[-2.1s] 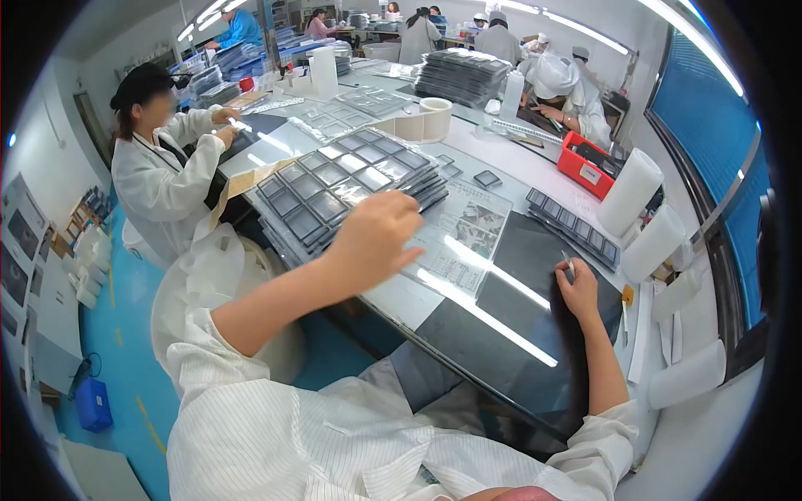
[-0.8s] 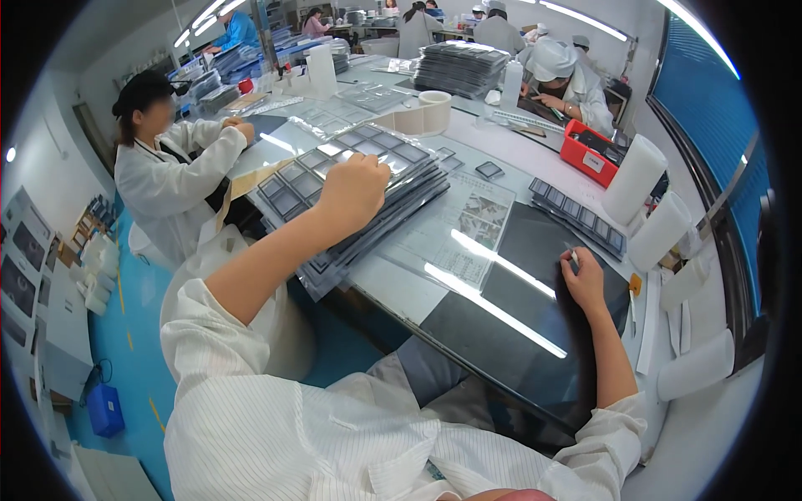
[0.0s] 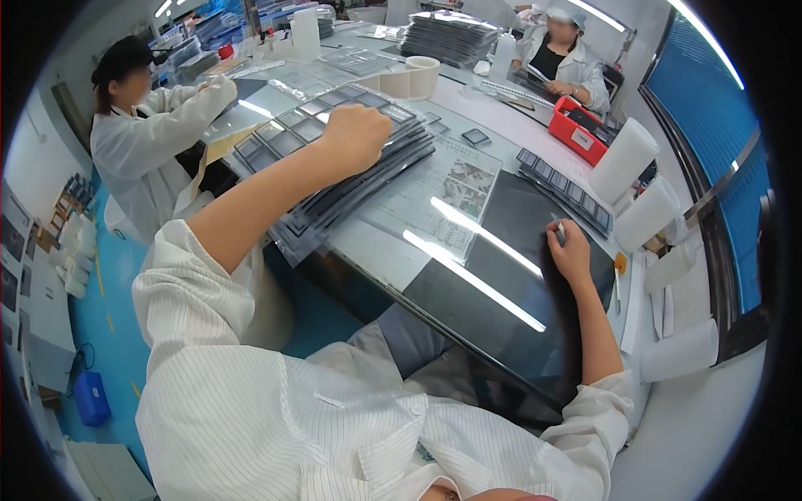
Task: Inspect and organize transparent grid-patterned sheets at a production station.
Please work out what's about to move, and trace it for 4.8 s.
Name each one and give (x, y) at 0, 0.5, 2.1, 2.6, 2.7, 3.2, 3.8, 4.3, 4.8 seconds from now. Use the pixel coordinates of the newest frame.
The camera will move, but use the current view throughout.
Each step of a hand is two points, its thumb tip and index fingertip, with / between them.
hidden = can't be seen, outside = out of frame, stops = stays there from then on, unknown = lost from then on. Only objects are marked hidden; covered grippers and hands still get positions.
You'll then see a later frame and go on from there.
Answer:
transparent sheet with black grid frames: (313, 129) (313, 129) (342, 125) (339, 128) (339, 131) (344, 133) (340, 109) (284, 159) (308, 139)
small metal blade tool: (559, 229) (557, 229) (556, 229) (556, 230) (555, 230) (557, 233) (542, 209) (448, 114) (635, 191)
left hand: (369, 141)/(369, 137) (410, 116)/(402, 111) (396, 127)/(388, 118) (390, 126)/(384, 122) (387, 125)/(381, 122) (377, 135)/(371, 130) (375, 108)/(369, 106) (384, 234)/(386, 228) (326, 187)/(303, 145)
right hand: (553, 232)/(555, 229) (551, 232)/(554, 228) (552, 232)/(555, 226) (551, 233)/(554, 226) (551, 234)/(554, 227) (552, 234)/(555, 228) (519, 207)/(512, 207) (429, 120)/(429, 140) (590, 165)/(582, 168)

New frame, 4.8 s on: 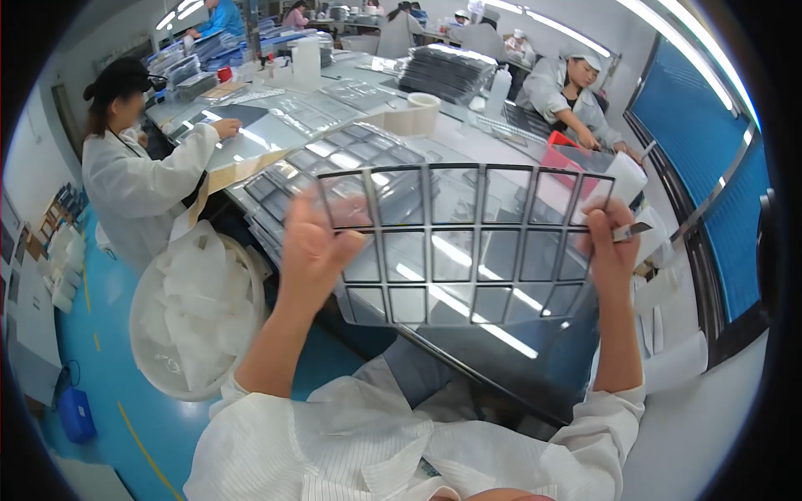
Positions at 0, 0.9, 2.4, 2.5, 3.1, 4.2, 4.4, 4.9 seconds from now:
transparent sheet with black grid frames: (470, 244) (525, 355) (534, 347) (534, 347) (517, 364) (519, 365) (529, 350) (530, 350)
small metal blade tool: (629, 230) (604, 350) (630, 343) (630, 343) (619, 342) stops
left hand: (357, 234)/(328, 188) (491, 287)/(481, 281) (495, 308)/(481, 304) (495, 308)/(481, 304) (487, 290)/(475, 268) (494, 330)/(508, 289) (489, 332)/(489, 295) (483, 303)/(494, 290)
right hand: (591, 210)/(583, 211) (591, 344)/(591, 358) (615, 340)/(606, 353) (615, 340)/(606, 353) (605, 339)/(598, 352) stops

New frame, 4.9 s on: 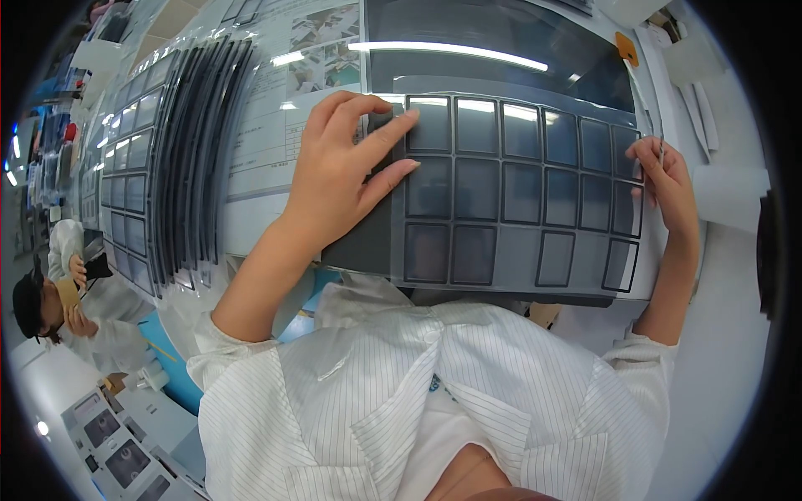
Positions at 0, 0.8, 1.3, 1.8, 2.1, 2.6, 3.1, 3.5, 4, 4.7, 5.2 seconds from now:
transparent sheet with black grid frames: (520, 193) (520, 191) (519, 192) (520, 183) (503, 178) stops
small metal blade tool: (662, 153) (662, 150) (670, 147) (683, 146) (670, 142) (664, 141) (665, 144) (676, 151) stops
left hand: (403, 156)/(406, 129) (395, 160)/(403, 143) (389, 144)/(380, 125) (411, 141)/(393, 148) (372, 102)/(384, 132) (368, 98)/(392, 138) (377, 122)/(396, 128) stops
right hand: (641, 141)/(633, 157) (641, 142)/(635, 158) (649, 139)/(638, 151) (662, 132)/(647, 140) (647, 131)/(634, 144) (644, 134)/(632, 147) (644, 134)/(633, 147) (652, 134)/(637, 143) (658, 137)/(641, 144) stops

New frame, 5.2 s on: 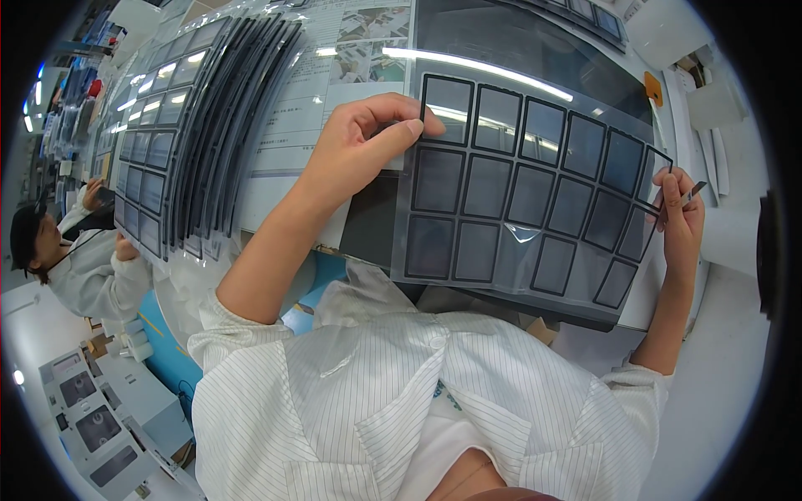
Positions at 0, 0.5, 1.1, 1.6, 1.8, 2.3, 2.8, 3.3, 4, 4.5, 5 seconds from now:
transparent sheet with black grid frames: (530, 197) (530, 196) (530, 196) (529, 196) (528, 195) (530, 196) (532, 199) (530, 199) (533, 189) (513, 236) (525, 220)
small metal blade tool: (693, 192) (692, 190) (689, 188) (686, 186) (683, 184) (684, 185) (681, 183) (681, 180) (695, 191) (667, 200) (683, 187)
left hand: (418, 125)/(432, 129) (417, 124)/(432, 128) (418, 118)/(435, 129) (406, 117)/(404, 110) (414, 126)/(411, 111) (433, 128)/(421, 119) (423, 116)/(414, 111) (312, 53)/(313, 54) (433, 130)/(417, 150) (418, 169)/(403, 205) (411, 169)/(406, 204)
right hand: (673, 175)/(657, 180) (672, 174)/(656, 179) (670, 171)/(654, 180) (667, 172)/(653, 179) (665, 172)/(651, 176) (663, 171)/(650, 180) (661, 170)/(648, 178) (662, 167)/(649, 175) (675, 173)/(660, 184) (647, 184)/(641, 210) (664, 178)/(654, 203)

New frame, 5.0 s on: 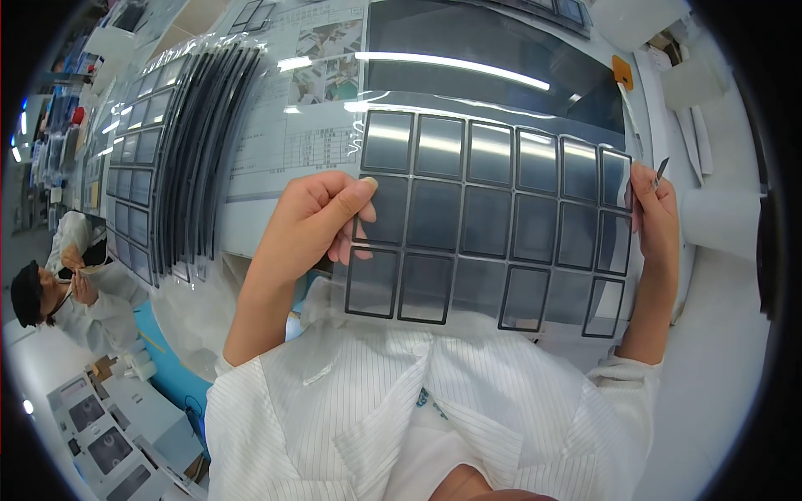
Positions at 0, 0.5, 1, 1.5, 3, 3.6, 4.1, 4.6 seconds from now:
transparent sheet with black grid frames: (486, 223) (502, 226) (503, 228) (501, 229) (479, 250) stops
small metal blade tool: (659, 173) (674, 178) (680, 186) (680, 187) (678, 200) (678, 200) (676, 201) (680, 206)
left hand: (367, 185)/(365, 218) (395, 199)/(387, 229) (398, 206)/(386, 235) (397, 203)/(385, 235) (369, 225)/(357, 254) stops
right hand: (638, 165)/(629, 192) (653, 171)/(650, 199) (658, 176)/(656, 208) (659, 179)/(655, 207) (653, 190)/(642, 215) (652, 190)/(641, 213) (653, 191)/(643, 218) (652, 199)/(639, 211)

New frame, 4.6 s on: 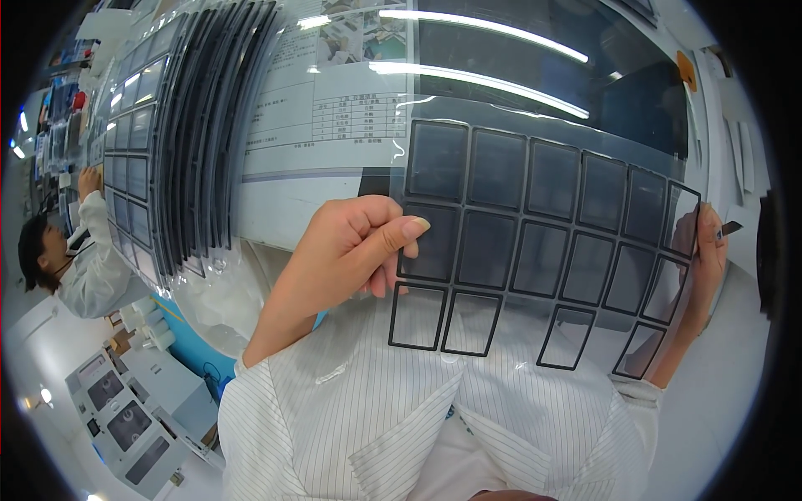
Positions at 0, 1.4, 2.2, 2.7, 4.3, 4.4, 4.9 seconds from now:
transparent sheet with black grid frames: (540, 253) (541, 252) (541, 251) (542, 251) (562, 241) (564, 244) (584, 251)
small metal blade tool: (728, 229) (728, 227) (727, 227) (727, 227) (715, 192) stops
left hand: (416, 220)/(404, 254) (419, 219)/(405, 252) (418, 217)/(405, 251) (420, 218)/(407, 252) (450, 179)/(457, 179) (452, 181)/(462, 181) (495, 211)/(501, 208)
right hand: (704, 214)/(690, 223) (705, 212)/(692, 231) (705, 209)/(693, 229) (705, 210)/(692, 227) (697, 177)/(681, 197) (696, 176)/(682, 198) (695, 178)/(686, 205)

